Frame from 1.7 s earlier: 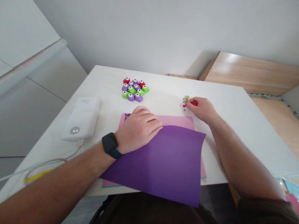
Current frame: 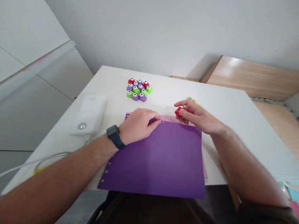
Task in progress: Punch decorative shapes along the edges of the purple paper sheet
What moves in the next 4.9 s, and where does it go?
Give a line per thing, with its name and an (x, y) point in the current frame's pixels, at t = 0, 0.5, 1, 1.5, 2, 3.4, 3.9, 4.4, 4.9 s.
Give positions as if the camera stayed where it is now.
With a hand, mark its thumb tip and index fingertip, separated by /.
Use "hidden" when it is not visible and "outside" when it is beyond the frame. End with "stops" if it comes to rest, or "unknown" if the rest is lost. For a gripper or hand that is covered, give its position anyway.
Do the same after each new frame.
red craft punch: (179, 113) (178, 113) (173, 117) (172, 119) (173, 117) (212, 100) (217, 104) stops
right hand: (180, 111)/(175, 108) (180, 110)/(174, 111) (172, 124)/(169, 117) (171, 124)/(166, 119) (171, 122)/(167, 116) (207, 105)/(207, 100) (215, 105)/(215, 103) (176, 97)/(176, 92) (145, 84)/(147, 83)

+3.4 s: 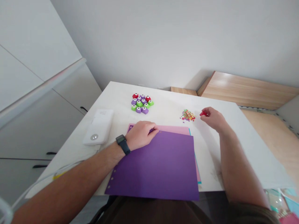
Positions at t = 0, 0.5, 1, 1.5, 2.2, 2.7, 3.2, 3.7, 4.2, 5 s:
red craft punch: (148, 99) (148, 99) (148, 99) (148, 100) (163, 122) (168, 126) (168, 127) (166, 130) stops
right hand: (202, 117)/(202, 112) (209, 116)/(209, 114) (174, 110)/(174, 106) (147, 98)/(149, 97) (165, 122)/(162, 118) (169, 129)/(167, 121) (168, 131)/(163, 128) (166, 135)/(162, 129) stops

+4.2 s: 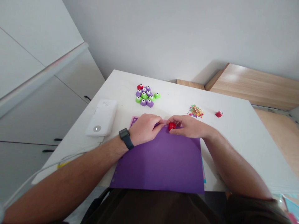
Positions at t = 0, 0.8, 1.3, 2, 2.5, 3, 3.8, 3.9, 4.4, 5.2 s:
left hand: (164, 125)/(163, 127) (164, 124)/(163, 126) (164, 124)/(163, 125) (172, 135)/(168, 125) (170, 134)/(166, 127) (169, 133)/(165, 127) (165, 130)/(165, 120) (164, 127)/(164, 120) (162, 124)/(164, 122) (161, 123)/(164, 123)

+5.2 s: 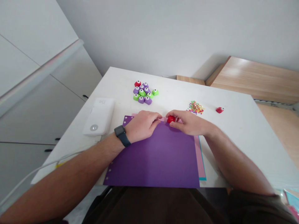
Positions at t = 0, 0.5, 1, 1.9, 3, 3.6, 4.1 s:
red craft punch: (171, 119) (171, 120) (171, 120) (181, 109) (172, 118) stops
right hand: (172, 125)/(167, 120) (172, 125)/(167, 121) (172, 126)/(166, 121) (181, 108)/(178, 108) (171, 123)/(168, 119) stops

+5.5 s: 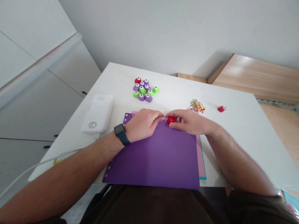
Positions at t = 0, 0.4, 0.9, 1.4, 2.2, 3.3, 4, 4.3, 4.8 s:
left hand: (161, 118)/(165, 118) (161, 119)/(165, 118) (161, 119)/(165, 118) (163, 120)/(165, 119) (173, 133)/(168, 121) (166, 127)/(165, 116) (162, 122)/(163, 117) stops
right hand: (171, 125)/(165, 121) (171, 127)/(166, 121) (171, 127)/(167, 121) (171, 126)/(167, 123) (171, 128)/(169, 125) (170, 126)/(166, 121) (171, 125)/(166, 120) stops

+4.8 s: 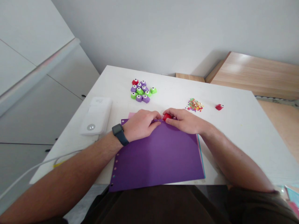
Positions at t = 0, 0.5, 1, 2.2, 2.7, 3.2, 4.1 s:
red craft punch: (167, 118) (167, 117) (168, 120) (193, 105) (182, 108) (172, 117) (171, 121)
right hand: (168, 121)/(163, 118) (166, 119)/(163, 119) (170, 124)/(163, 121) (194, 108)/(189, 105) (183, 113)/(179, 108) (174, 122)/(167, 117) (172, 125)/(167, 121)

